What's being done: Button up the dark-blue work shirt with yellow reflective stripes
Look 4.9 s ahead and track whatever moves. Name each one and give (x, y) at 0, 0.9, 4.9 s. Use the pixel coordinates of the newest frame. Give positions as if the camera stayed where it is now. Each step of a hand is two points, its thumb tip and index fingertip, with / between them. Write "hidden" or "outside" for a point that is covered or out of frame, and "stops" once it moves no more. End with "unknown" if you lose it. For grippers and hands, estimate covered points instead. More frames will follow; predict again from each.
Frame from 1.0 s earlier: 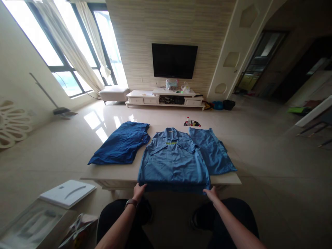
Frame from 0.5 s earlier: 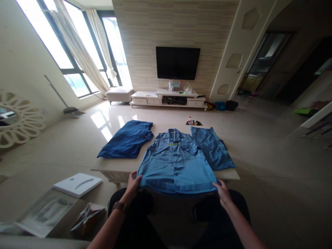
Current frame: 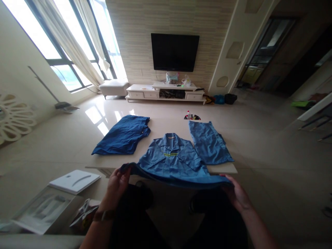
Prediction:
light-blue work shirt: (173, 162) (171, 156) (220, 123)
right hand: (224, 176)/(222, 174) (191, 148)/(192, 145) (246, 90)/(252, 88)

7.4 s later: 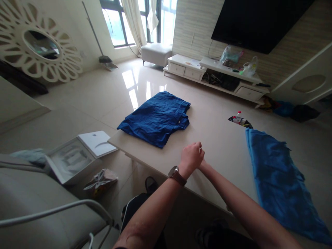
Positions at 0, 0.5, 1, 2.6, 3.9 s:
dark-blue work shirt with yellow reflective stripes: (156, 118) (155, 116) (168, 108) hidden hidden
left hand: (201, 151)/(201, 150) (186, 137)/(188, 135) (173, 130)/(151, 119) unknown

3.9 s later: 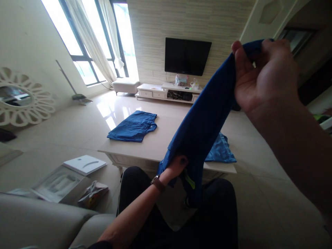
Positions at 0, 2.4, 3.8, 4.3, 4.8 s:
dark-blue work shirt with yellow reflective stripes: (200, 131) (172, 140) (171, 136) stops
right hand: (263, 50)/(268, 47) (201, 164)/(201, 164) (170, 162)/(169, 158) (172, 150)/(172, 152) (171, 148)/(172, 150)

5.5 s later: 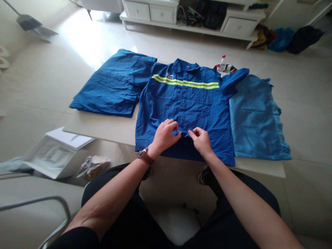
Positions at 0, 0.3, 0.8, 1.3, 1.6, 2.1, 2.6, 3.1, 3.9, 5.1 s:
left hand: (180, 133)/(178, 133) (184, 134)/(189, 142) (185, 137)/(181, 141) (183, 147)/(183, 152) (189, 158)/(185, 163) (179, 154)/(183, 142) (182, 131)/(182, 135) (183, 136)/(184, 135) stops
right hand: (188, 130)/(192, 136) (186, 131)/(188, 137) (185, 131)/(189, 137) (207, 121)/(209, 126) (208, 122)/(211, 127) (184, 136)/(184, 132) (185, 136)/(183, 137) (188, 142)/(178, 132) (186, 143)/(178, 132) (187, 135)/(183, 136)

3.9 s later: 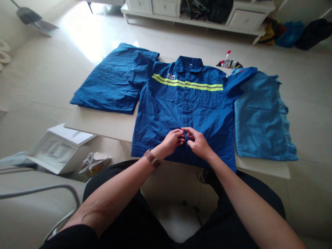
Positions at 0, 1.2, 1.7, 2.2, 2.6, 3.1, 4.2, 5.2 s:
dark-blue work shirt with yellow reflective stripes: (185, 111) (186, 112) (185, 112) (185, 112) (186, 113) (186, 113) (185, 116) (184, 119)
left hand: (184, 133)/(184, 133) (186, 134)/(184, 133) (187, 134)/(187, 132) (178, 130)/(183, 130) (192, 133)/(186, 132) (183, 132)/(187, 131) (179, 150)/(183, 153) (186, 139)/(179, 136)
right hand: (188, 141)/(180, 130) (189, 133)/(186, 135) (187, 132)/(187, 133) (190, 130)/(188, 133) (192, 129)/(192, 132) (189, 132)/(189, 135) (193, 139)/(189, 134) (188, 134)/(185, 134)

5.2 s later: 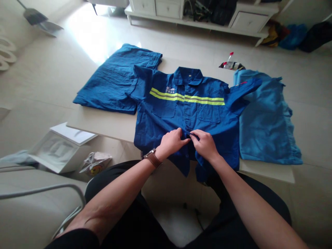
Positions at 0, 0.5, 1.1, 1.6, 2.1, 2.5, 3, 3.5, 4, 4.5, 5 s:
dark-blue work shirt with yellow reflective stripes: (187, 120) (186, 120) (187, 121) (184, 125) (185, 125) (185, 125) (184, 125) (185, 126) (186, 126) stops
left hand: (188, 140)/(181, 137) (183, 135)/(184, 137) (188, 140)/(186, 144) (181, 153)/(177, 153) (183, 145)/(181, 142) (187, 141)/(181, 136) (181, 133)/(182, 133) (184, 133)/(186, 134) (184, 133)/(187, 135) (186, 136)/(191, 136) (184, 146)/(188, 145)
right hand: (191, 135)/(187, 135) (190, 134)/(187, 135) (195, 131)/(194, 133) (199, 138)/(197, 138) (195, 140)/(186, 135) (191, 136)/(184, 134) (190, 136)/(187, 131) (191, 133)/(189, 135) (192, 132)/(189, 133) (197, 131)/(195, 131) (200, 134)/(198, 127)

